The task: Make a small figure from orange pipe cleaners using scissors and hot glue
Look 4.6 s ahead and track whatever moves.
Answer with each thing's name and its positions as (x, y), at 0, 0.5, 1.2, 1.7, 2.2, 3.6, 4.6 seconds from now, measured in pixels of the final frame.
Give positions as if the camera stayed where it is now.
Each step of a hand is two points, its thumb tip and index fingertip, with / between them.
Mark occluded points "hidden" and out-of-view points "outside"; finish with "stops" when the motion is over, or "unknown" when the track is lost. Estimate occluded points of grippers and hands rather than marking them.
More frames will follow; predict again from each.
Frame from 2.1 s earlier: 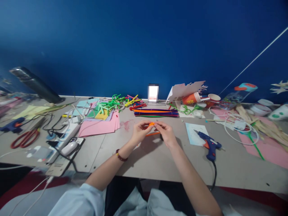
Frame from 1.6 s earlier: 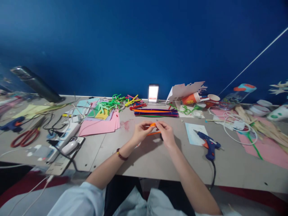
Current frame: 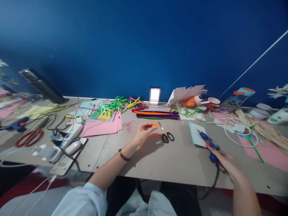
blue hot glue gun: (212, 145) (214, 146) (215, 146) (205, 138) (178, 139) stops
right hand: (209, 147)/(214, 158) (210, 150)/(213, 152) (209, 149)/(210, 151) (203, 142)/(197, 139) (173, 143)/(171, 143) (172, 144)/(173, 153) (173, 143)/(172, 145)

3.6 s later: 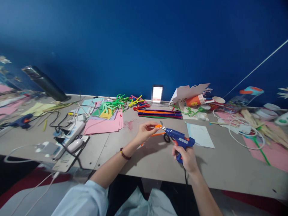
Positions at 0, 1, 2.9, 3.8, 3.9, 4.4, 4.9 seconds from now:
blue hot glue gun: (181, 140) (182, 140) (214, 144) (209, 144) stops
left hand: (160, 129)/(159, 126) (160, 129)/(159, 126) (159, 127)/(158, 125) (160, 131)/(161, 128) (160, 131)/(162, 128) (162, 133)/(163, 130) (162, 134)/(163, 131)
right hand: (174, 144)/(174, 153) (175, 143)/(174, 145) (213, 139)/(214, 153) (166, 129)/(163, 128) (165, 127)/(163, 127) (164, 130)/(164, 130) (163, 131)/(164, 130)

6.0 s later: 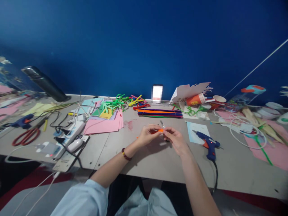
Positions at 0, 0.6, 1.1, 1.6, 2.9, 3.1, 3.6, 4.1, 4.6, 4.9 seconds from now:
right hand: (164, 131)/(164, 130) (167, 129)/(163, 129) (169, 128)/(164, 128) (185, 133)/(181, 129) (170, 126)/(166, 124) (170, 128)/(167, 124) (168, 129)/(169, 122) (172, 126)/(170, 130) (169, 128)/(167, 126) (170, 128)/(169, 132)

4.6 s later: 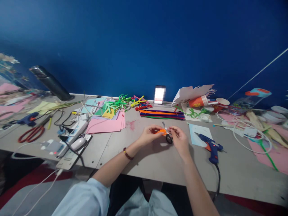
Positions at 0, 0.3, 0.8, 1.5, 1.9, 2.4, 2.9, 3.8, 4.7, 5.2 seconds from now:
left hand: (164, 133)/(164, 131) (163, 132)/(163, 130) (164, 132)/(163, 130) (165, 135)/(166, 133) (166, 135)/(166, 134) stops
right hand: (171, 129)/(169, 128) (172, 130)/(171, 134) (174, 129)/(170, 128) (167, 132)/(166, 132) (166, 133)/(165, 134) stops

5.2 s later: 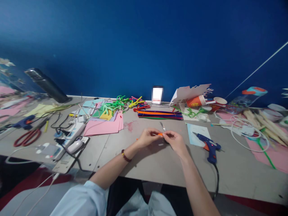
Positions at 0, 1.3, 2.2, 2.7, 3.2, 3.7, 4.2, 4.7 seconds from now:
orange pipe cleaner figure: (160, 135) (155, 130) (155, 128) (153, 127) (161, 132) (162, 130) stops
left hand: (164, 136)/(163, 136) (156, 128)/(157, 127) (155, 124)/(156, 126) (158, 127)/(158, 122) (163, 136)/(166, 128) (159, 129)/(158, 126) (159, 130)/(160, 127) (159, 131)/(161, 128)
right hand: (163, 134)/(163, 136) (178, 127)/(178, 126) (172, 129)/(174, 126) (162, 132)/(162, 131) (163, 133)/(160, 131) (165, 132)/(164, 130) stops

